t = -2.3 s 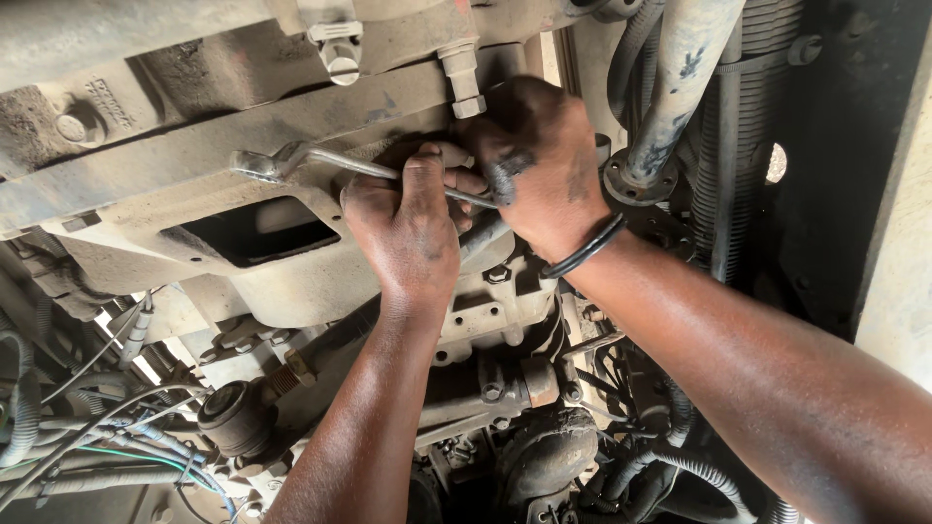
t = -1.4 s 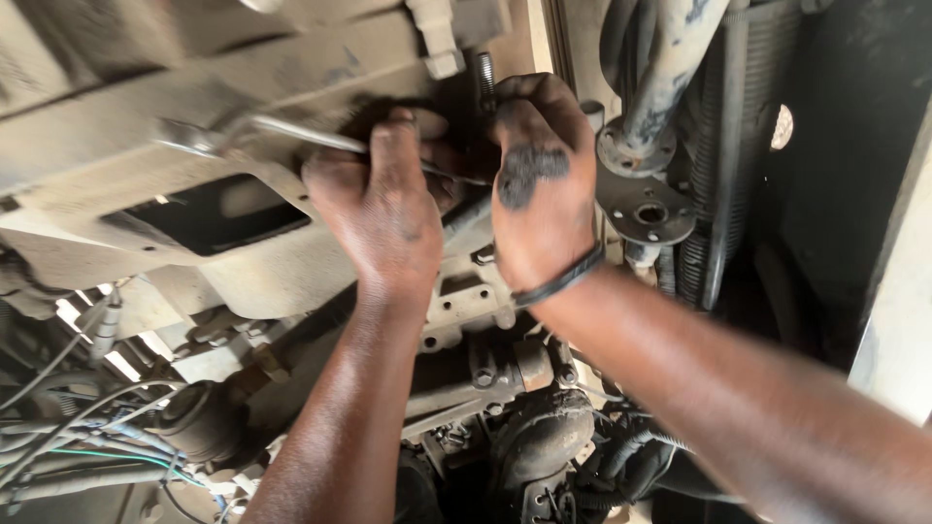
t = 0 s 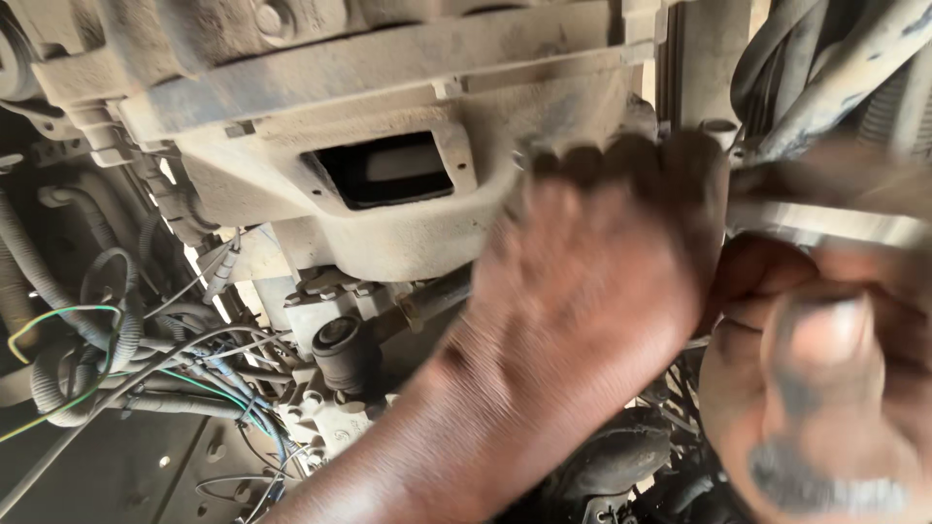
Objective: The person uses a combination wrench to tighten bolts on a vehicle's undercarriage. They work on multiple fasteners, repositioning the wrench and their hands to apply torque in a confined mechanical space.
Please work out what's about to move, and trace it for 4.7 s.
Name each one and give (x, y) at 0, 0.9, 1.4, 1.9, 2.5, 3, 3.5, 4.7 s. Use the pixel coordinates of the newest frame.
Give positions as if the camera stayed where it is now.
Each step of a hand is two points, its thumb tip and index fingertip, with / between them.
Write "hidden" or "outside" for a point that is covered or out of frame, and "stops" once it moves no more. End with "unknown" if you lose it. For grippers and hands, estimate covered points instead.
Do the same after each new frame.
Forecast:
silver double-ended ring wrench: (815, 223) (164, 223) (133, 182) (149, 212) (169, 260) (75, 285) outside (185, 164)
left hand: (636, 187)/(652, 143) (67, 187)/outside (127, 187)/(85, 164) (137, 177)/(93, 148) (137, 181)/(106, 155) (158, 185)/(113, 167) (186, 159)/(110, 125) (166, 163)/(126, 139)
right hand: (734, 269)/(715, 243) (2, 313)/(51, 287) (177, 300)/(169, 254) outside outside outside outside (299, 185)/(286, 150)

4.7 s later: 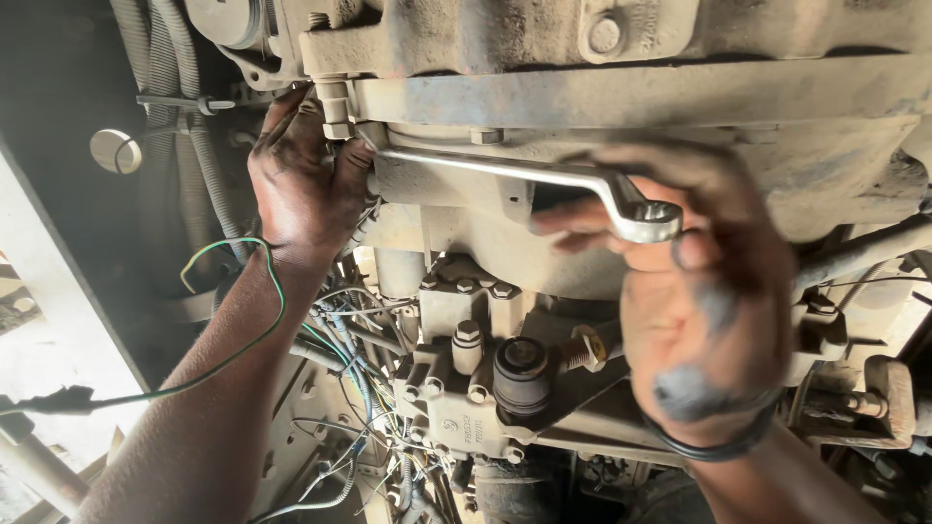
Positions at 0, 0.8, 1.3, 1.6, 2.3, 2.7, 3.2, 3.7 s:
silver double-ended ring wrench: (517, 172) (268, 242) (339, 271) (524, 188) (293, 200) (481, 171) (214, 250) (426, 299)
left hand: (380, 130)/(348, 97) (366, 132)/(339, 96) (359, 137)/(333, 101) (374, 128)/(351, 105) (361, 128)/(335, 100) (359, 120)/(342, 99) (348, 145)/(335, 97) (333, 158)/(333, 104)
right hand: (699, 241)/(630, 176) (195, 321)/(228, 291) (302, 311)/(294, 289) (588, 203)/(568, 195) (93, 286)/(105, 282) (472, 212)/(452, 175) (159, 254)/(180, 267) (382, 321)/(399, 297)

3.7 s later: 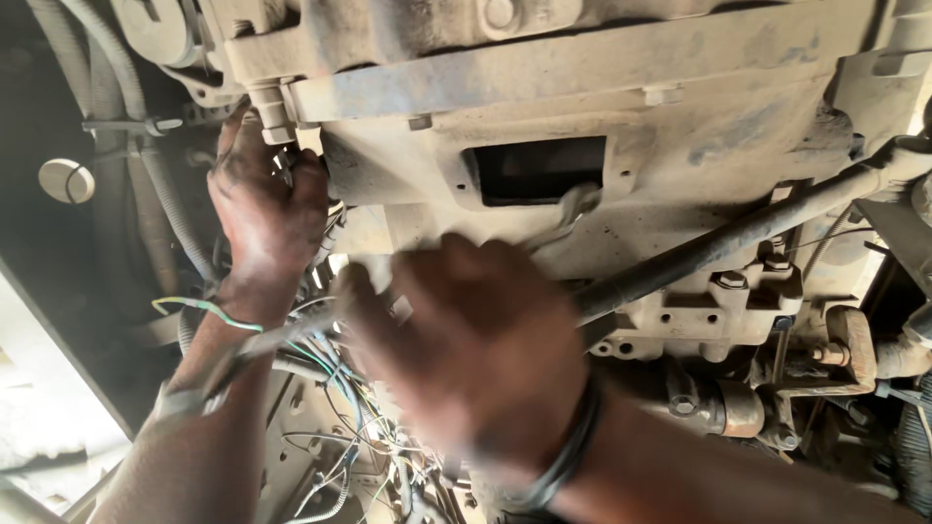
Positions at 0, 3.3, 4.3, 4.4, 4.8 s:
silver double-ended ring wrench: (386, 291) (524, 63) (532, 66) stops
left hand: (293, 158)/(287, 103) (306, 110)/(268, 108) (308, 117)/(296, 114) (305, 112)/(312, 115) (301, 113)/(306, 119)
right hand: (341, 316)/(358, 291) (505, 35)/(456, 26) (489, 41)/(476, 55) stops

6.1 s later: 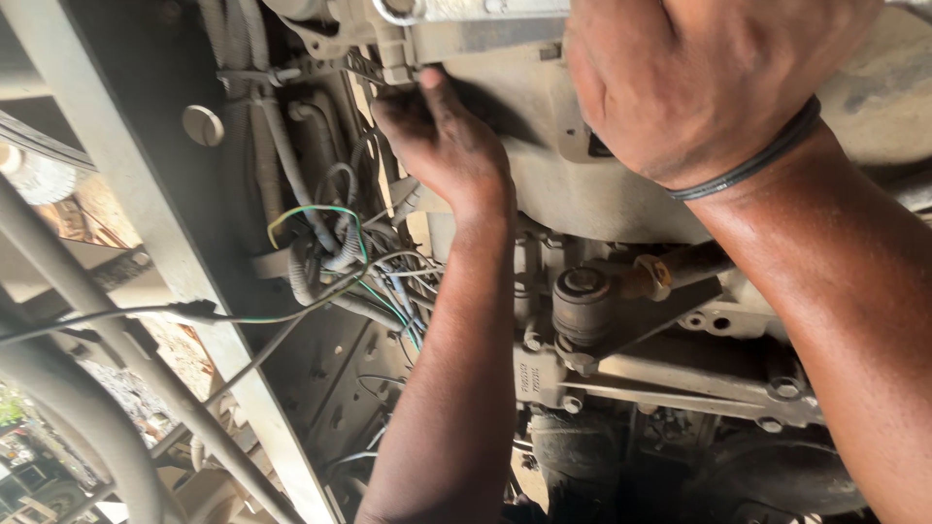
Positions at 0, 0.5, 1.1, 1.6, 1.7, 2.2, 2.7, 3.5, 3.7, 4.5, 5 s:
silver double-ended ring wrench: (561, 7) (618, 4) outside outside (688, 7) (697, 6) outside (696, 7) (694, 0) stops
left hand: (422, 76)/(411, 75) (417, 69)/(407, 69) (402, 81)/(402, 83) (402, 92)/(379, 87) (403, 93)/(396, 83) (404, 92)/(431, 92) (413, 91)/(427, 86) (417, 98)/(435, 101) (416, 94)/(432, 99) (414, 86)/(438, 88) (403, 92)/(430, 98)
right hand: outside/(648, 9) outside/(655, 12) outside/(647, 12) outside outside outside outside outside outside outside outside

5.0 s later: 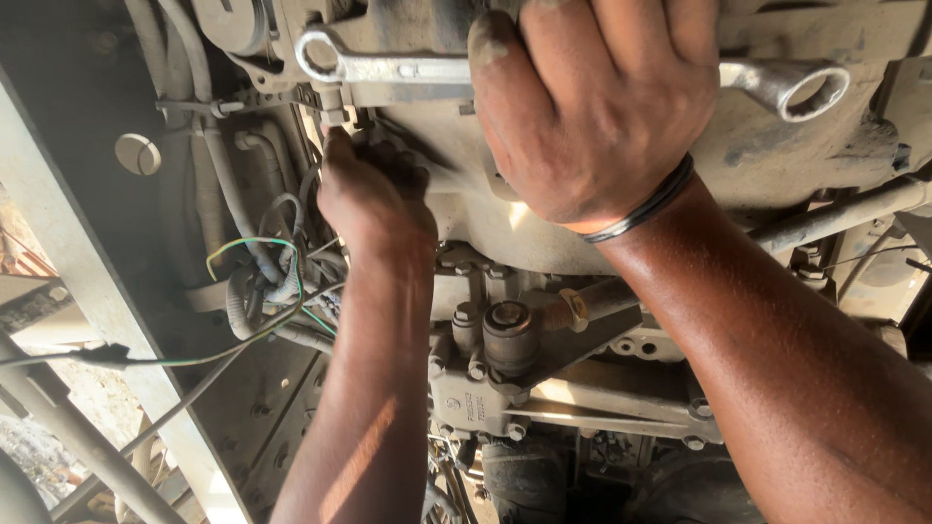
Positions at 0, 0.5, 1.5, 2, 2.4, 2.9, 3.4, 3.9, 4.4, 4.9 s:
silver double-ended ring wrench: (568, 71) (570, 77) (578, 74) (580, 74) (574, 73) (549, 80) (542, 84) (549, 82) (463, 183) (469, 312)
dark threaded bolt: (366, 125) (369, 127) hidden hidden hidden (637, 519) hidden hidden hidden hidden
left hand: (341, 130)/(367, 136) (361, 130)/(367, 132) (347, 121)/(373, 133) (356, 127)/(377, 137) (381, 158)/(390, 160) (486, 324)/(502, 324) (648, 414)/(651, 393) (459, 197)/(417, 144) (505, 161)/(399, 89) (513, 160)/(393, 76)
right hand: (534, 47)/(523, 55) (531, 51)/(522, 55) (535, 53)/(529, 48) (534, 63)/(530, 47) (530, 64)/(526, 47) (524, 68)/(517, 55) (516, 87)/(496, 41) (514, 80)/(511, 53) (405, 174)/(433, 149) (358, 340)/(378, 305)

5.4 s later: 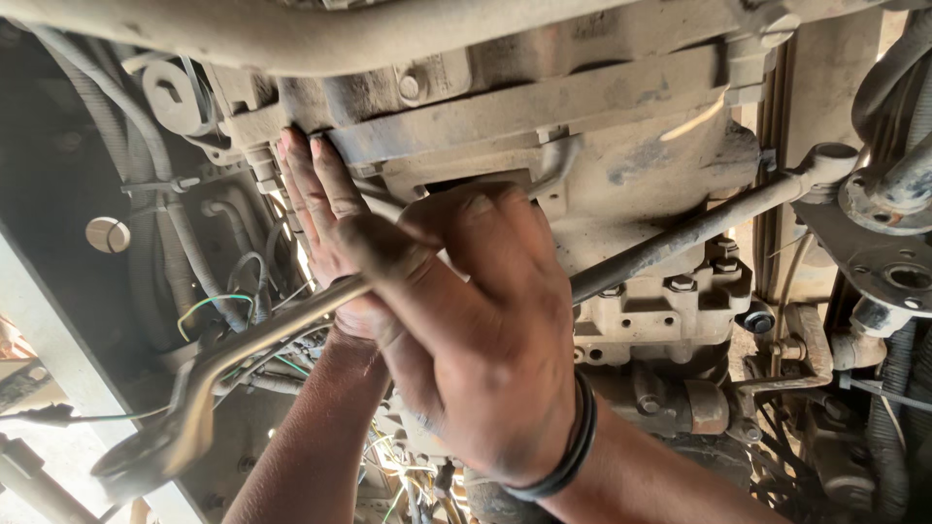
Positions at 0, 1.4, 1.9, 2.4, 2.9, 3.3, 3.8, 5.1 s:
silver double-ended ring wrench: (364, 284) (343, 265) (376, 210) (333, 245) (343, 233) (373, 214) (414, 196) (439, 181)
left hand: (424, 192)/(308, 132) (509, 207)/(411, 78) (594, 223)/(567, 115) (643, 250)/(599, 120) (667, 256)/(616, 119) (665, 262)/(604, 122) (625, 251)/(645, 158) (280, 198)/(299, 192)
right hand: (340, 287)/(345, 234) (246, 400)/(341, 236) (60, 507)/(87, 242) (46, 379)/(74, 257) (27, 278)/(79, 246) (167, 297)/(57, 217) (566, 122)/(543, 145) (575, 158)/(588, 155)

